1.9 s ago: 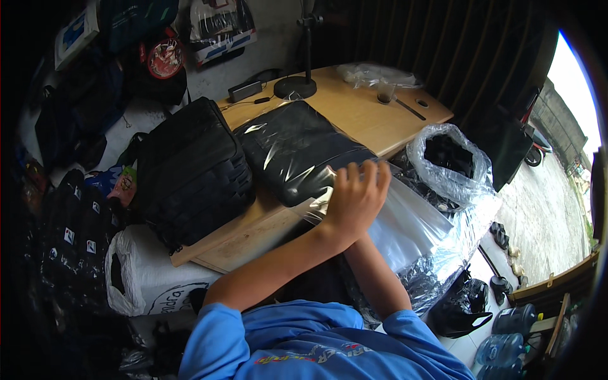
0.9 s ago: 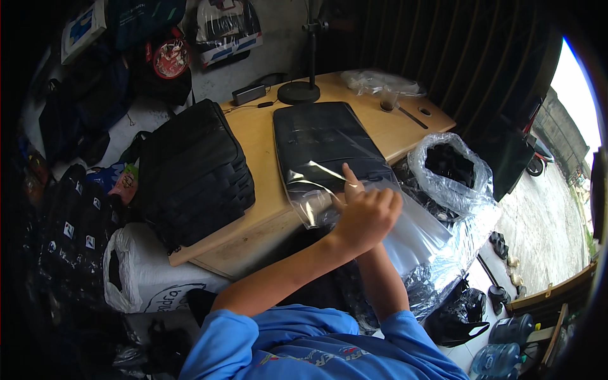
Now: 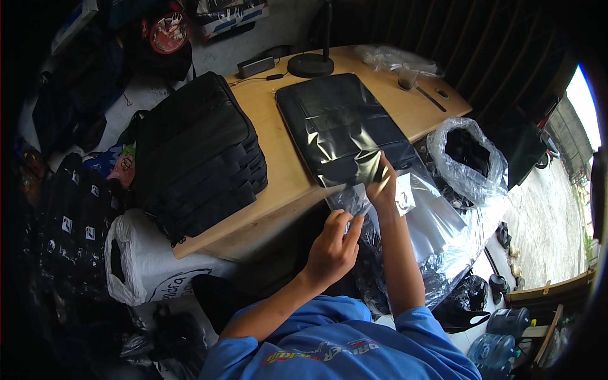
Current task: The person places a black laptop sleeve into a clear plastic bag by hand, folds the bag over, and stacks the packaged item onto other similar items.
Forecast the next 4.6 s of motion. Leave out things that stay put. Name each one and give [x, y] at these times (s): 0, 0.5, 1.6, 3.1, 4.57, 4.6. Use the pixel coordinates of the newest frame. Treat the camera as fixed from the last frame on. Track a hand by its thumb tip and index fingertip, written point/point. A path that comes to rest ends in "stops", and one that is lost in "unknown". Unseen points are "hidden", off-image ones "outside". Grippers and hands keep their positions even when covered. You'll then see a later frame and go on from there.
black laptop sleeve in clear plastic bag: [342, 129] [342, 135] [349, 140] outside outside outside
left hand: [350, 236]/[360, 214] [344, 229]/[328, 209] [311, 203]/[318, 206] [222, 379]/[221, 379] [180, 287]/[177, 283] [177, 280]/[173, 275]
right hand: [384, 150]/[376, 148] [383, 172]/[373, 167] [409, 157]/[402, 154] [206, 321]/[210, 322] [231, 272]/[226, 264] [232, 266]/[226, 259]

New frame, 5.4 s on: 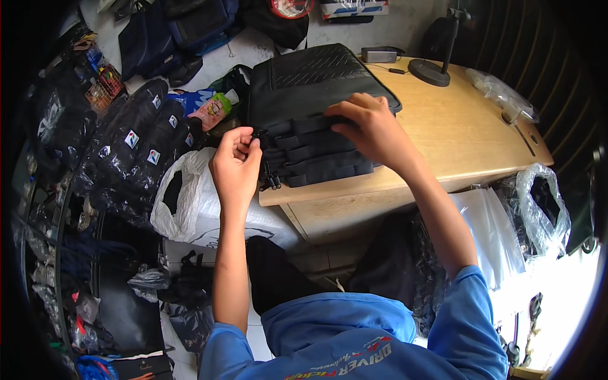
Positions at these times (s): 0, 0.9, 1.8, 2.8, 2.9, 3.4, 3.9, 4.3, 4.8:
black laptop sleeve with quilted panel: [318, 87] [402, 117] [433, 123] [458, 134] [459, 135] [458, 133] [464, 135] stops
left hand: [257, 138]/[250, 128] [451, 189]/[433, 177] [480, 174]/[474, 162] [436, 159]/[436, 155] [432, 159]/[432, 156] [425, 161]/[422, 161] [453, 164]/[456, 157] [450, 157]/[450, 152] [451, 159]/[451, 154]
right hand: [339, 126]/[333, 111] [489, 149]/[492, 141] [495, 159]/[498, 151] [460, 169]/[458, 150] [464, 171]/[459, 155] [475, 170]/[469, 154] [540, 185]/[544, 179] [535, 193]/[542, 182] [545, 190]/[546, 185]

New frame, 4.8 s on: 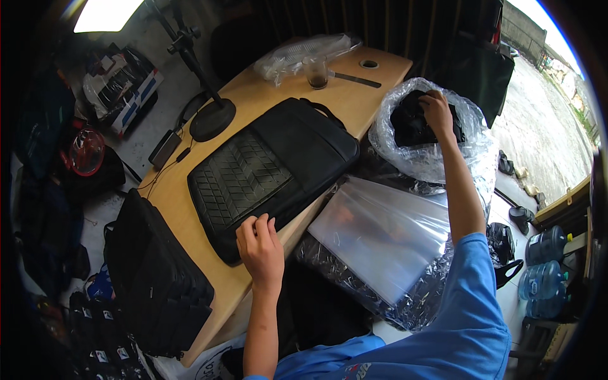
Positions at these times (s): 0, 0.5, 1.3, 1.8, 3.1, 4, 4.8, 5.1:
black shoulder strap: [425, 104] [437, 91] [516, 69] [123, 337] [126, 353] [96, 335] [132, 362] [139, 342]
left hand: [270, 218]/[264, 215] [274, 219]/[267, 214] [300, 203]/[286, 164] outside/[125, 362] unknown
right hand: [421, 101]/[420, 95] [445, 66]/[443, 58] unknown

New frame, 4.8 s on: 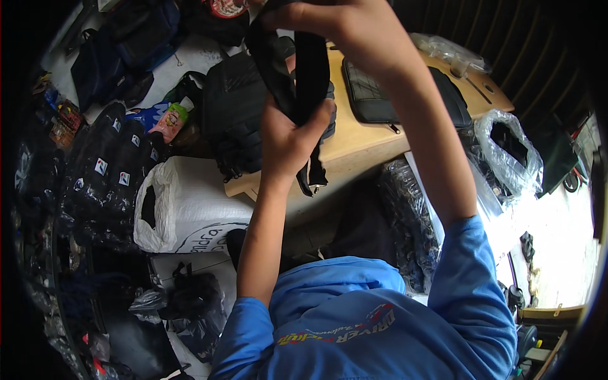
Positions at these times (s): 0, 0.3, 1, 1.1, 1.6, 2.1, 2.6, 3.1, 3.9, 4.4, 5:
black laptop sleeve with quilted panel: [380, 95] [380, 95] [380, 95] [380, 95] [380, 95] [380, 95] [380, 95] [380, 95] [380, 95] [380, 95] [437, 81]
black shoulder strap: [306, 71] [342, 67] [373, 88] [361, 108] [302, 85] [330, 82] [355, 94] [364, 105] [429, 132] [443, 171] [444, 158]
left hand: [331, 101]/[307, 59] [325, 111]/[313, 71] [295, 107]/[301, 89] [304, 93]/[310, 72] [286, 89]/[300, 53] [322, 95]/[318, 52] [372, 123]/[334, 55] [349, 129]/[347, 79] [406, 141]/[407, 137] [432, 173]/[431, 165] [403, 123]/[403, 114]
right hand: [281, 12]/outside [354, 2]/outside [449, 84]/[444, 68] [430, 132]/[426, 117] [304, 98]/[294, 32] [333, 70]/[309, 32] [358, 85]/[337, 48] [379, 93]/[364, 80] [453, 129]/[449, 115] [440, 174]/[423, 165] [446, 152]/[434, 150]

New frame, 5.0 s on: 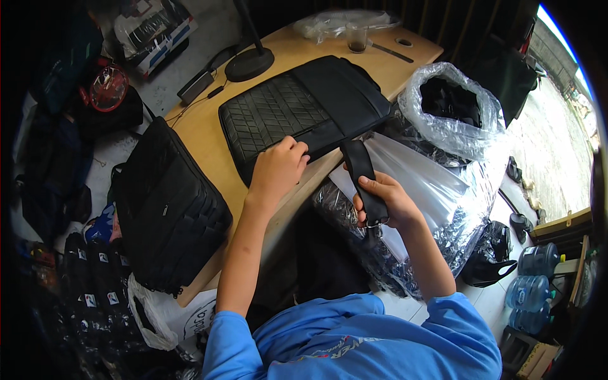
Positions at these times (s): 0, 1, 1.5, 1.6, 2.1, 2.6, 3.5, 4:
black laptop sleeve with quilted panel: [302, 112] [307, 117] [299, 115] [303, 116] [305, 119] [301, 130] [301, 130] [293, 121]
black shoulder strap: [365, 180] [327, 142] hidden hidden hidden hidden hidden hidden
left hand: [305, 155]/[300, 145] [313, 139]/[313, 135] [318, 136]/[316, 132] [314, 133]/[314, 129] [317, 139]/[314, 137] [297, 197]/[297, 186] [254, 207]/[252, 197] [311, 163]/[322, 142]
right hand: [364, 173]/[350, 174] [330, 109]/[316, 106] [304, 71]/[292, 67] [307, 70]/[295, 66] [316, 108]/[308, 100] [303, 195]/[306, 195] [401, 126]/[399, 122] [377, 217]/[384, 205]

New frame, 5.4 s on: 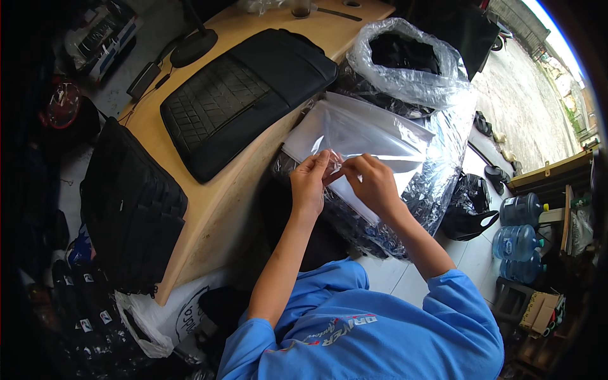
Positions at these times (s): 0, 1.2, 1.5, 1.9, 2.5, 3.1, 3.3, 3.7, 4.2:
black laptop sleeve with quilted panel: [245, 98] [245, 98] [245, 98] [245, 98] [242, 91] [315, 53] [394, 46] [441, 71] [415, 145]
clear plastic bag: [359, 147] [420, 18] [118, 275] [190, 272] [176, 281] [101, 77] [106, 45] [179, 43] [204, 118]
left hand: [324, 150]/[331, 150] [343, 183]/[338, 167] [222, 227]/[239, 185] [201, 236]/[207, 229] [168, 252]/[166, 237] unknown

